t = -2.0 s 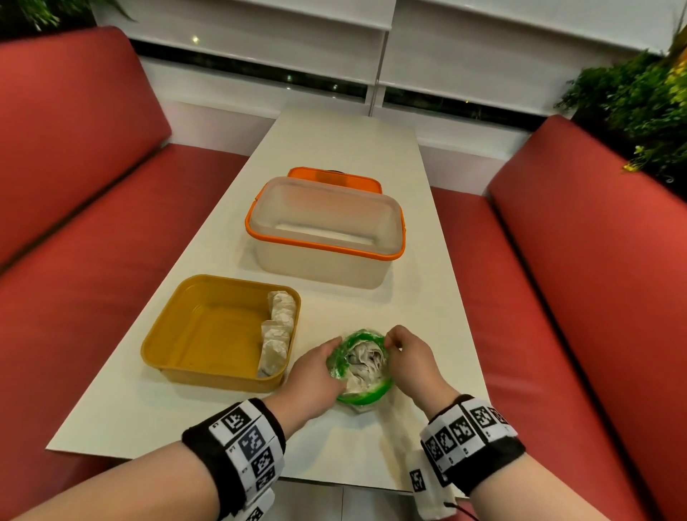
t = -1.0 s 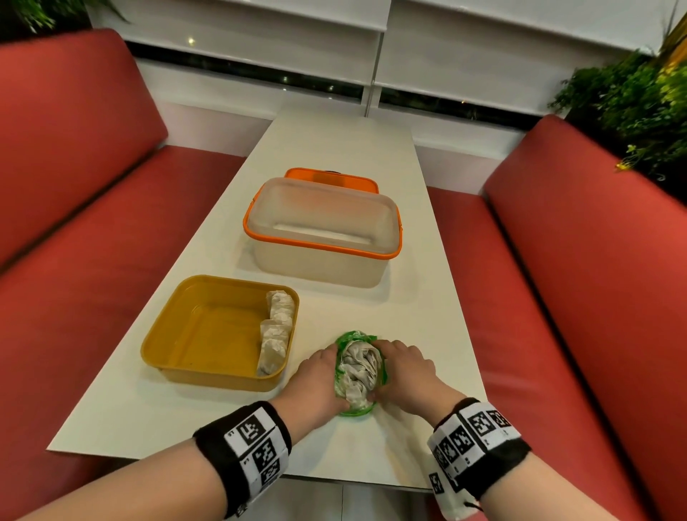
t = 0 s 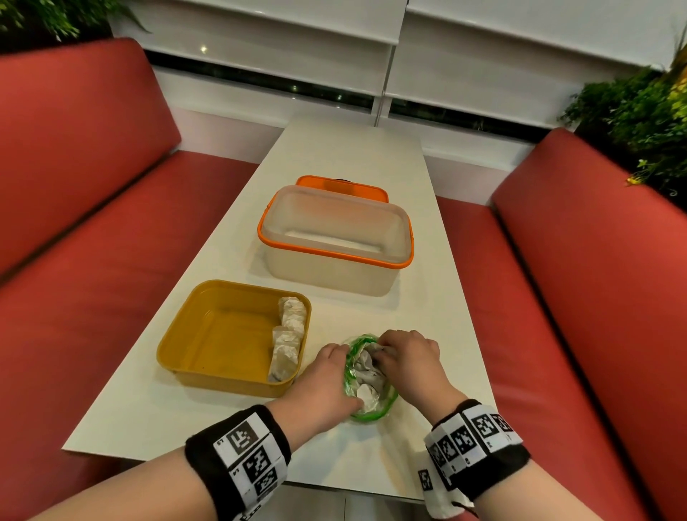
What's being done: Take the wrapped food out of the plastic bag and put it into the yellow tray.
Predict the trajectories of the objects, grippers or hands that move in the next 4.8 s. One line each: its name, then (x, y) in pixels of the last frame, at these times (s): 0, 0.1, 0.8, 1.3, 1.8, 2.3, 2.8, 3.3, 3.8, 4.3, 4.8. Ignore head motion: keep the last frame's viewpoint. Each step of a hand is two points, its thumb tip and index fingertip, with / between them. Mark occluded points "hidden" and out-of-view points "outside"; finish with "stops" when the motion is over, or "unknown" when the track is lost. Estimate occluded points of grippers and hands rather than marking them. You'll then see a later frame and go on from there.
clear plastic bag with green rim: (369, 379) (370, 380) (356, 388) stops
white wrapped food piece: hidden (376, 350) (378, 349) (344, 350) (286, 322) (258, 308) (248, 293) (269, 305) (266, 313) (272, 309) (272, 309)
white wrapped food piece: hidden hidden (370, 359) (335, 356) (279, 333) (251, 314) (229, 310) (228, 309) (230, 310) (229, 310) (243, 303)
left hand: (366, 396)/(348, 335) (367, 395)/(348, 334) (377, 367)/(383, 355) (348, 375)/(358, 359) (275, 322)/(289, 316) (253, 311)/(257, 303) (233, 316)/(233, 307) (222, 314)/(228, 307) (223, 315)/(228, 309) (223, 314)/(228, 305) (239, 306)/(241, 297)
right hand: (379, 348)/(378, 351) (383, 345)/(384, 351) (385, 351)/(383, 341) (349, 349)/(349, 338) (291, 322)/(288, 315) (260, 304)/(260, 302) (255, 276)/(251, 278) (273, 285)/(265, 290) (268, 297)/(265, 299) (270, 291)/(264, 290) (240, 290)/(239, 290)

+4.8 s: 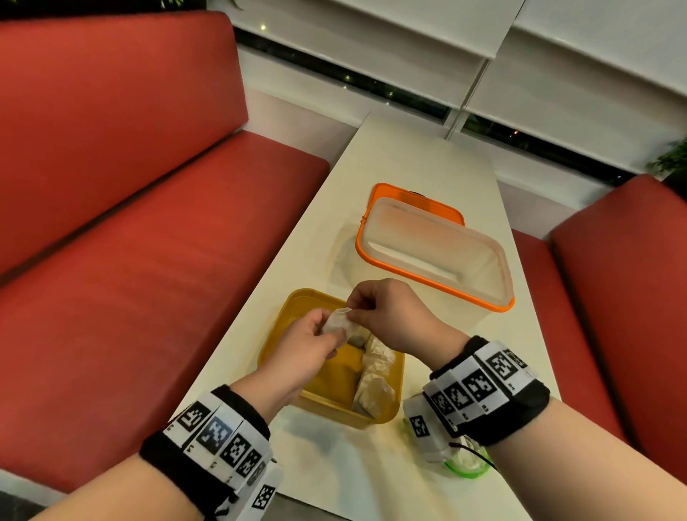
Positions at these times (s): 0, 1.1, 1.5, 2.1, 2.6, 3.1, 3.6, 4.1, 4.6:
clear plastic bag with green rim: (459, 453) (459, 453) (459, 453) (448, 423) (449, 426) (463, 436) (457, 433) (454, 448) (454, 448)
white wrapped food piece: (339, 321) (360, 336) stops
white wrapped food piece: hidden hidden hidden hidden hidden (470, 411) (472, 408) (490, 396) (450, 372)
white wrapped food piece: hidden hidden hidden hidden hidden hidden hidden (481, 395) (430, 369)
left hand: (343, 328)/(347, 318) (330, 330)/(334, 324) (369, 350)/(372, 343) (436, 398)/(442, 393) (448, 399)/(453, 396) (456, 413)/(463, 400) (460, 418)/(464, 388) (486, 401)/(493, 409) (462, 391)/(461, 374)
right hand: (350, 311)/(348, 311) (378, 313)/(378, 309) (487, 409)/(484, 404) (464, 416)/(465, 424) (460, 404)/(463, 410) (474, 403)/(475, 411) (484, 425)/(474, 409) (503, 402)/(508, 388) (461, 376)/(460, 359)

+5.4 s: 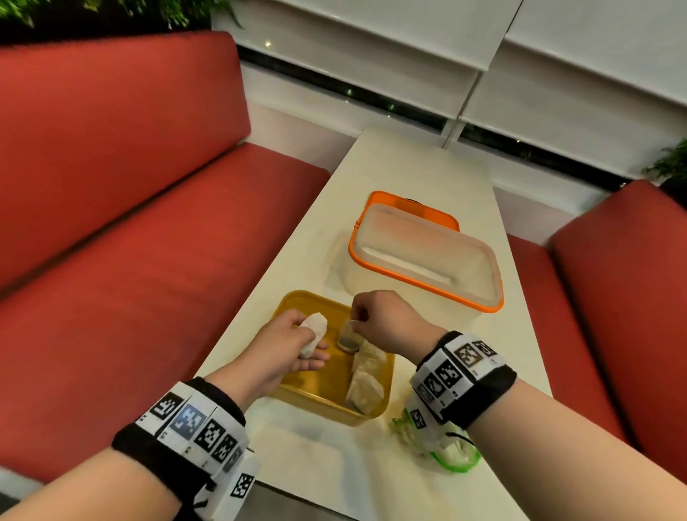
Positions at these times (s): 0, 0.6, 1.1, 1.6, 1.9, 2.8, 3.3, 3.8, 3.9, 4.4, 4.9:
clear plastic bag with green rim: (445, 448) (445, 448) (445, 448) (445, 448) (445, 448) (441, 422) (449, 425) (456, 430) (452, 440) stops
white wrapped food piece: (312, 333) (311, 332) (328, 330) (342, 349) (344, 349) (357, 351) stops
white wrapped food piece: hidden hidden hidden hidden hidden hidden (461, 418) (492, 409) (498, 407) (493, 398) (504, 390)
white wrapped food piece: hidden hidden hidden hidden hidden hidden hidden (478, 417) (482, 416) (473, 413) (453, 387)
left hand: (309, 333)/(318, 324) (311, 326)/(317, 319) (331, 325)/(335, 324) (320, 337)/(326, 329) (326, 334)/(328, 329) (444, 406)/(451, 402) (448, 419)/(448, 409) (469, 424)/(453, 384) (487, 427)/(466, 373) (471, 401)/(474, 369) (456, 390)/(451, 374)
right hand: (358, 321)/(355, 323) (368, 316)/(355, 317) (340, 318)/(338, 317) (357, 332)/(350, 336) (363, 329)/(357, 332) (452, 424)/(461, 420) (463, 414)/(473, 426) (481, 412)/(486, 415) (486, 409)/(481, 406) (477, 411)/(475, 399) (492, 392)/(496, 392)

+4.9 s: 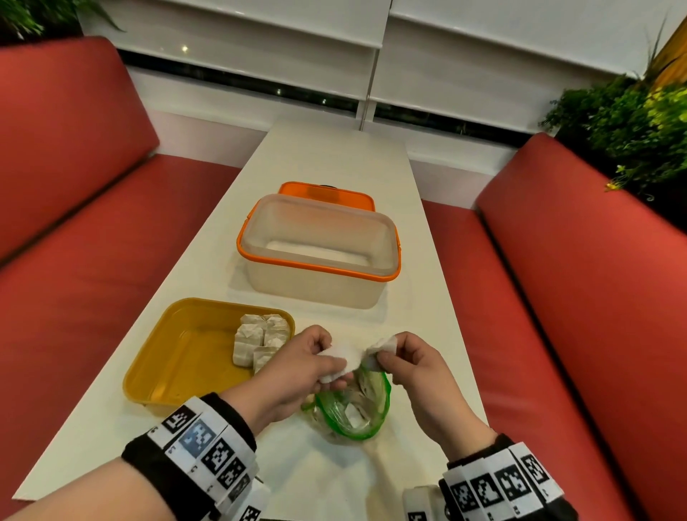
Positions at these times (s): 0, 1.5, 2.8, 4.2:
white wrapped food piece: (379, 353) (234, 359) (241, 359) (241, 359)
white wrapped food piece: (339, 362) (201, 345) (213, 342) (240, 368)
left hand: (344, 364)/(334, 350) (191, 339)/(199, 337) (208, 330)/(216, 329) (202, 339)/(204, 334)
right hand: (378, 358)/(378, 357) (235, 343)/(234, 344) (214, 323)/(214, 321) (258, 334)/(261, 330)

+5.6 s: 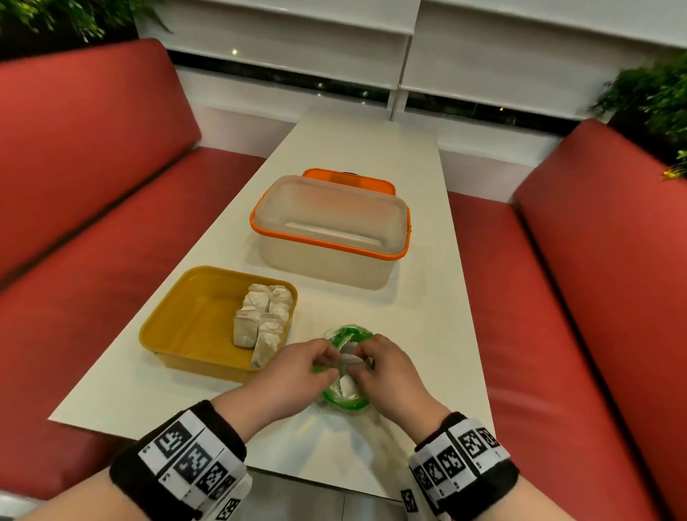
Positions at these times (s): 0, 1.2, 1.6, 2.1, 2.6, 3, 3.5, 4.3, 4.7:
clear plastic bag with green rim: (347, 371) (332, 382) (332, 382) (332, 382) (332, 382) (332, 382) (332, 382) (332, 382) hidden
white wrapped food piece: (350, 358) (344, 353) (288, 323) (240, 305) (238, 335) (241, 336) stops
white wrapped food piece: hidden (333, 360) (275, 331) (198, 307) (187, 314) (184, 314) (189, 314) (227, 337) (231, 342)
left hand: (338, 367)/(343, 354) (347, 357)/(340, 356) (278, 302)/(295, 306) (210, 301)/(217, 289) (196, 308)/(205, 298) (194, 310)/(202, 300) (195, 313)/(207, 301) (204, 319)/(209, 308) (204, 314)/(204, 307)
right hand: (349, 363)/(350, 363) (344, 349)/(345, 350) (293, 319)/(296, 318) (250, 292)/(251, 296) (240, 329)/(246, 322) (244, 332)/(255, 319) (242, 309)/(240, 300) (240, 321)/(237, 325) (244, 320)/(242, 319)

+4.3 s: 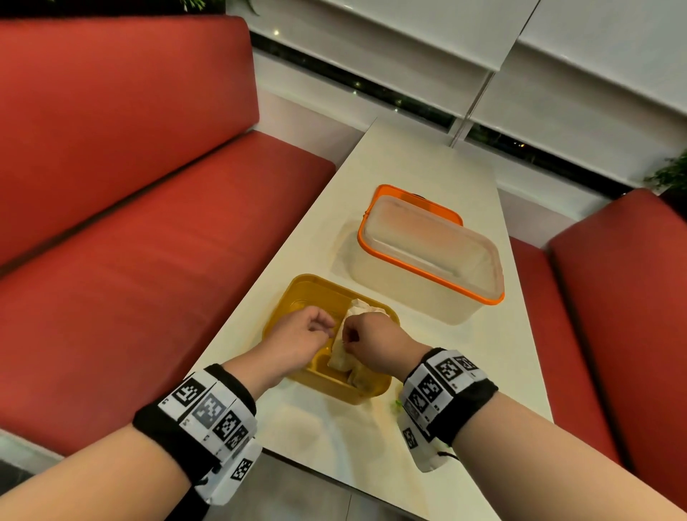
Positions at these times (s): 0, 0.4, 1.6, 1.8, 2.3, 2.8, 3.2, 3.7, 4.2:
clear plastic bag with green rim: (399, 406) hidden (427, 406) (423, 406) (418, 406) (423, 407) (418, 412) stops
white wrapped food piece: (341, 354) (340, 358) (355, 364) stops
bunch of white wrapped food: hidden hidden (454, 390) (457, 393) (457, 390) (489, 385) (473, 387) (472, 384) (466, 360)
left hand: (326, 334)/(338, 325) (329, 329)/(334, 324) (452, 401)/(454, 388) (446, 407)/(447, 383) (446, 410)/(444, 381) (454, 387)/(462, 359) (467, 392)/(466, 379) (457, 378)/(456, 365) (470, 345)/(468, 352)
right hand: (351, 339)/(345, 342) (353, 338)/(345, 335) (453, 393)/(452, 376) (457, 398)/(455, 399) (466, 398)/(456, 394) (480, 388)/(487, 383) (474, 390)/(478, 382) (494, 397)/(496, 395) (476, 360)/(474, 353)

